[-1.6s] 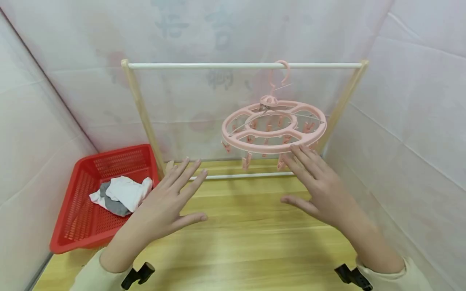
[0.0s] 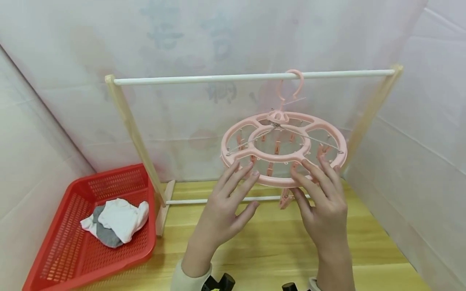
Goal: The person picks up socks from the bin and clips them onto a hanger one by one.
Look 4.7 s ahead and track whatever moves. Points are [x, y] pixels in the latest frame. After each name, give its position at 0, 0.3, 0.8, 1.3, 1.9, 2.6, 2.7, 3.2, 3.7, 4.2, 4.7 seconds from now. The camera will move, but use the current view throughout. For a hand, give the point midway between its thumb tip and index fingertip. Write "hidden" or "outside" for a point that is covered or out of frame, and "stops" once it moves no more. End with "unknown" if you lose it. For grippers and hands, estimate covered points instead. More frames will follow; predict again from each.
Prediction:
pink round clip hanger: [282, 146] [282, 145] [284, 146] [284, 147] [285, 149] [273, 145] [272, 146] [265, 146] stops
left hand: [266, 189] [269, 190] [268, 191] [274, 181] [275, 174] [261, 165] [259, 165] [249, 162] [249, 166] [248, 165] [246, 162]
right hand: [299, 181] [299, 182] [297, 182] [299, 183] [300, 185] [312, 186] [303, 188] [267, 191] [262, 194] stops

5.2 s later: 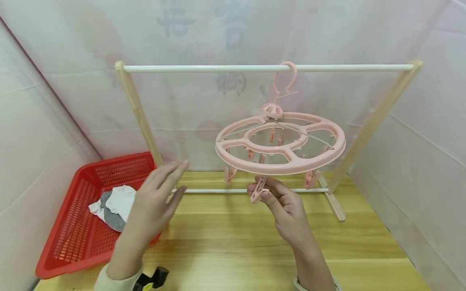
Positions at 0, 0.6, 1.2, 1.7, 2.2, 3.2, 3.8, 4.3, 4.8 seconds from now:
white sock: [122, 200] [122, 200] [128, 199] [132, 199] [134, 189] [162, 206] [167, 207] [168, 208] [163, 209]
left hand: [192, 175] [145, 197] [142, 219] [132, 204] [121, 185] [177, 215] [172, 215] [170, 218] [158, 198]
right hand: [267, 186] [269, 186] [269, 185] [271, 185] [272, 185] [272, 184] [275, 182] [277, 181] [280, 181]

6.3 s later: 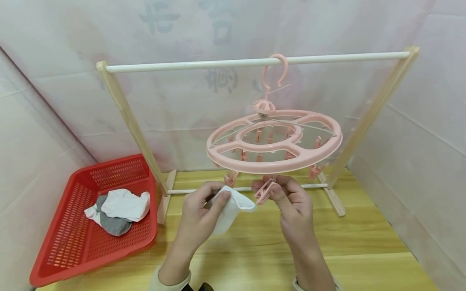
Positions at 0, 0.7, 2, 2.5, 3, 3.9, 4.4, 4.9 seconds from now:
white sock: [229, 208] [241, 207] [234, 220] [233, 221] [238, 222] [246, 223] [237, 200] [237, 200]
left hand: [237, 195] [252, 201] [251, 201] [251, 200] [246, 198] [258, 169] [251, 168] [243, 168]
right hand: [276, 183] [274, 184] [270, 185] [266, 185] [263, 185] [258, 191] [285, 192] [317, 165]

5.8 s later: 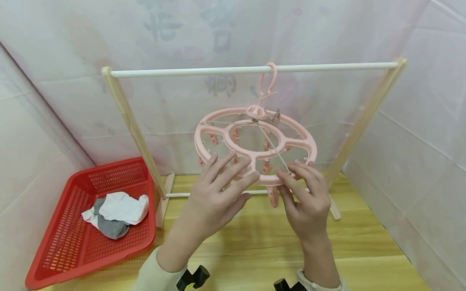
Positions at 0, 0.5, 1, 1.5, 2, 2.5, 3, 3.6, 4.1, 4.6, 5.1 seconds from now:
left hand: [259, 185] [255, 173] [244, 168] [241, 166] [241, 166] [241, 168] [243, 167] [210, 176] [158, 184] [132, 203] [135, 218]
right hand: [287, 178] [277, 181] [285, 193] [269, 187] [260, 185] [256, 190] [258, 194] [260, 191] unknown

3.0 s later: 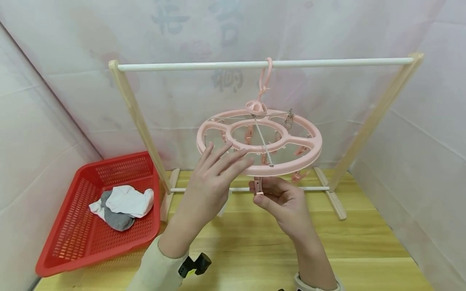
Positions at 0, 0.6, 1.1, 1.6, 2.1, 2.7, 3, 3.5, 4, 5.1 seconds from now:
white sock: [129, 200] [129, 200] [129, 200] [129, 200] [129, 200] [130, 200] [132, 208] [133, 212] stops
left hand: [247, 165] [213, 173] [162, 180] [137, 197] [139, 212] [141, 219] [134, 224] [129, 215] [123, 214] [120, 197]

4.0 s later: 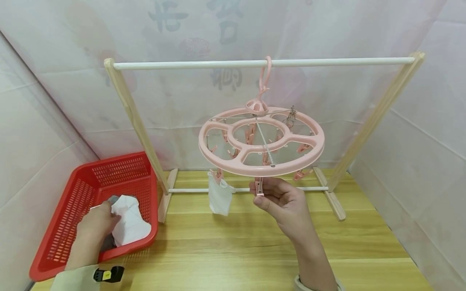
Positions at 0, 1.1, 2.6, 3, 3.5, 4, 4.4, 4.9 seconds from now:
white sock: [130, 216] [129, 219] [140, 198] [160, 205] [183, 212] [206, 216] [224, 217] [237, 215]
left hand: [120, 216] [117, 199] [137, 181] [147, 183] [176, 192] [203, 194] [222, 196] [244, 197]
right hand: [263, 192] [264, 190] [267, 187] [266, 191] [265, 191] [266, 190] [272, 188] [277, 189]

